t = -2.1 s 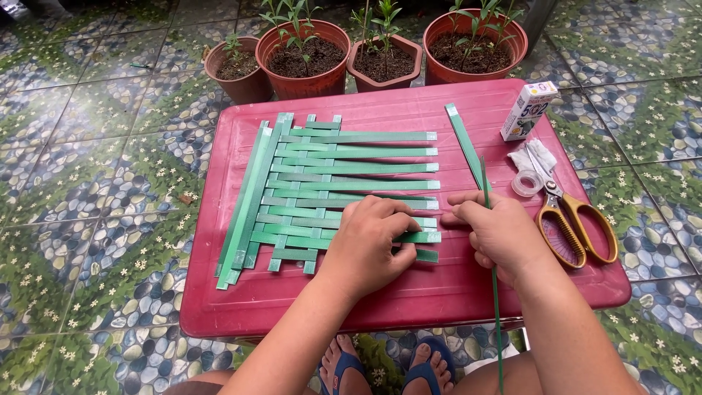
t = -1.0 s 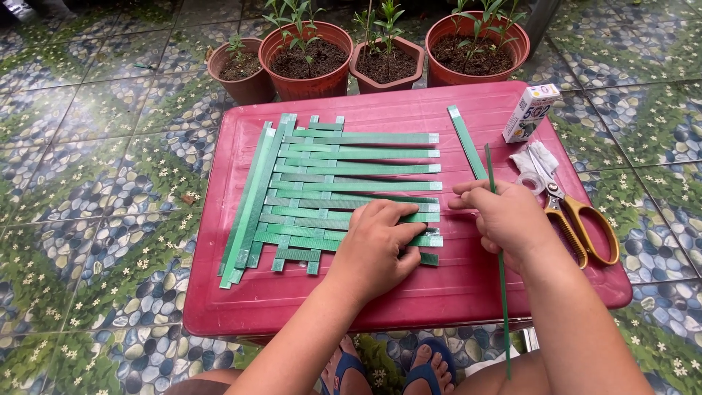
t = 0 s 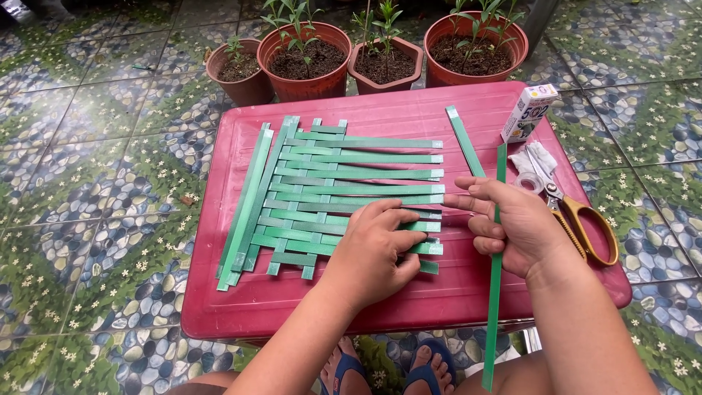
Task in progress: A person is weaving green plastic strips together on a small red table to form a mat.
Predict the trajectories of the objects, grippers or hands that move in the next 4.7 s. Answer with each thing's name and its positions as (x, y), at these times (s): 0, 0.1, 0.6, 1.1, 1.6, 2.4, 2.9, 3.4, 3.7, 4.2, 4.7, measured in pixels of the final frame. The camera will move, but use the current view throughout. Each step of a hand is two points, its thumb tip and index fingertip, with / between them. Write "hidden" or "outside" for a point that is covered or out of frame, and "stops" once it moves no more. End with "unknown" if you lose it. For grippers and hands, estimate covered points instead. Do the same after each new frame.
green plastic strip: (496, 260) (495, 260) (494, 260) (489, 260) (486, 260) (483, 259) (492, 260) (488, 264) (487, 261) (495, 256) (456, 249)
left hand: (410, 254)/(425, 240) (409, 255)/(423, 239) (408, 259)/(424, 242) (407, 260)/(421, 245) (408, 254)/(419, 239) (407, 259)/(421, 233) (405, 260)/(422, 231) (410, 270)/(426, 244) (410, 273)/(425, 250) (409, 267)/(427, 241) (408, 267)/(425, 242)
right hand: (472, 193)/(456, 182) (471, 191)/(456, 179) (467, 193)/(454, 184) (462, 195)/(444, 184) (456, 200)/(435, 187) (453, 198)/(434, 186) (470, 188)/(451, 184) (459, 198)/(444, 191) (460, 197)/(447, 185) (504, 182)/(477, 189) (485, 180)/(461, 197)

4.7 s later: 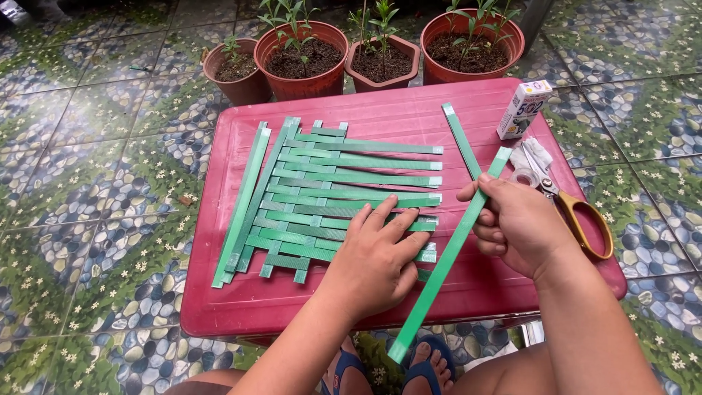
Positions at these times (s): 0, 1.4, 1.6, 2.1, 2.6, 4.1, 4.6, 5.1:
green plastic strip: (456, 245) (421, 247) (421, 247) (420, 249) (418, 250) (415, 246) (413, 247) (410, 250)
left hand: (408, 263)/(425, 238) (417, 271)/(428, 247) (419, 272)/(428, 248) (429, 267)/(423, 221) (426, 265)/(430, 227) (430, 248)/(431, 217) stops
right hand: (484, 176)/(461, 193) (446, 192)/(447, 196) (445, 196)/(448, 192) (449, 197)/(452, 188) (455, 202)/(439, 190) (455, 199)/(443, 192) (435, 205)/(440, 196) (427, 204)/(438, 199)

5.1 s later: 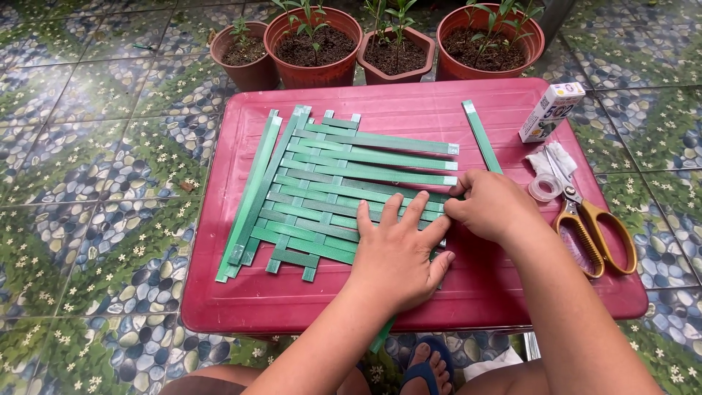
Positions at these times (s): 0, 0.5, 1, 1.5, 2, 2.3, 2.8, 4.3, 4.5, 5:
left hand: (448, 255)/(445, 223) (429, 246)/(446, 218) (424, 247)/(443, 215) (425, 248)/(443, 215) (426, 247)/(446, 216) (425, 247)/(447, 216) (425, 247)/(445, 216) (427, 245)/(446, 216) (428, 245)/(445, 216) (430, 247)/(440, 200)
right hand: (444, 207)/(455, 201) (454, 199)/(456, 202) (459, 200)/(461, 185) (461, 196)/(463, 170) (466, 190)/(458, 173) (468, 192)/(456, 177) (468, 193)/(456, 177) (464, 189)/(467, 169) (464, 186)/(467, 170) (448, 207)/(471, 170)

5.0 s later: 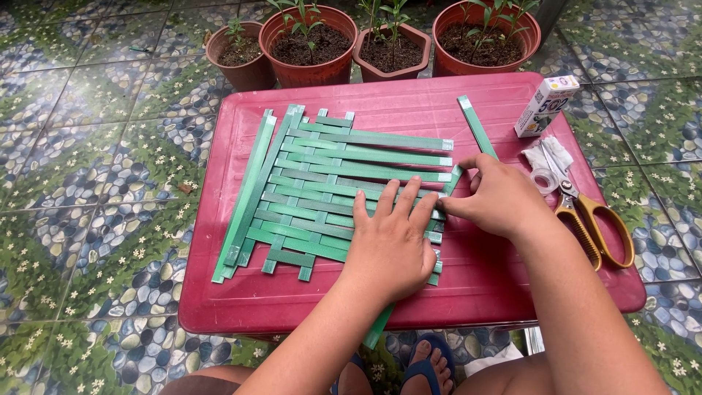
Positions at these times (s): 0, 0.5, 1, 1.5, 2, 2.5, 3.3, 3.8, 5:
left hand: (424, 246)/(433, 199) (432, 245)/(431, 194) (444, 248)/(432, 193) (445, 246)/(433, 194) (442, 246)/(435, 194) (443, 246)/(435, 195) (444, 234)/(436, 188) stops
right hand: (442, 205)/(464, 168) (443, 206)/(466, 171) (447, 206)/(468, 169) (443, 204)/(461, 168) (442, 203)/(454, 173) (442, 205)/(453, 176) (456, 197)/(447, 184) (457, 184)/(445, 172) (456, 184)/(446, 172)

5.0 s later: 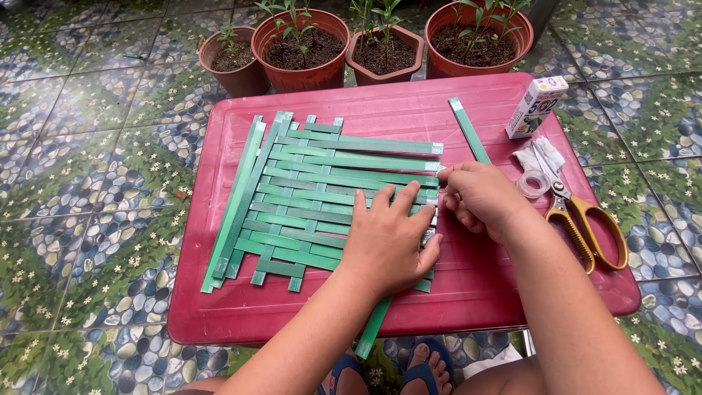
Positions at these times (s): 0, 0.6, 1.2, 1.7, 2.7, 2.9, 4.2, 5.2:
left hand: (437, 238)/(430, 211) (437, 238)/(431, 211) (436, 229)/(428, 178) (435, 227)/(416, 173) (435, 228)/(424, 174) (434, 229)/(425, 177) (435, 229)/(433, 185) (432, 237)/(434, 181)
right hand: (448, 187)/(438, 175) (458, 181)/(445, 161) (454, 186)/(447, 164) (452, 187)/(450, 165) (448, 188)/(446, 167) (447, 187)/(443, 167) (454, 162)/(434, 159) (447, 164)/(434, 163)

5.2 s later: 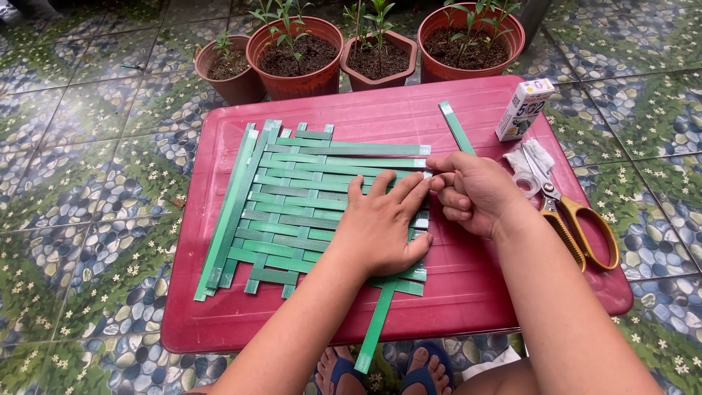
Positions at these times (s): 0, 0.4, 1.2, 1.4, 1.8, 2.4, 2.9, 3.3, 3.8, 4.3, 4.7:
green plastic strip: (398, 264) (398, 264) (399, 263) (399, 263) (398, 260) (406, 250) stops
left hand: (425, 237)/(426, 182) (427, 238)/(430, 182) (423, 218)/(417, 173) (405, 202)/(403, 169) (410, 201)/(404, 163) (410, 201)/(407, 166) (409, 200)/(404, 169) (409, 206)/(406, 170) (411, 205)/(411, 168) (417, 194)/(415, 165) (406, 191)/(406, 155)
right hand: (438, 165)/(425, 165) (439, 165)/(426, 164) (445, 180)/(435, 171) (424, 209)/(441, 188) (355, 374)/(389, 251) (384, 362)/(380, 275) (372, 294)/(410, 205) (387, 228)/(421, 170) (384, 228)/(423, 171) (400, 204)/(427, 164) (412, 184)/(430, 143)

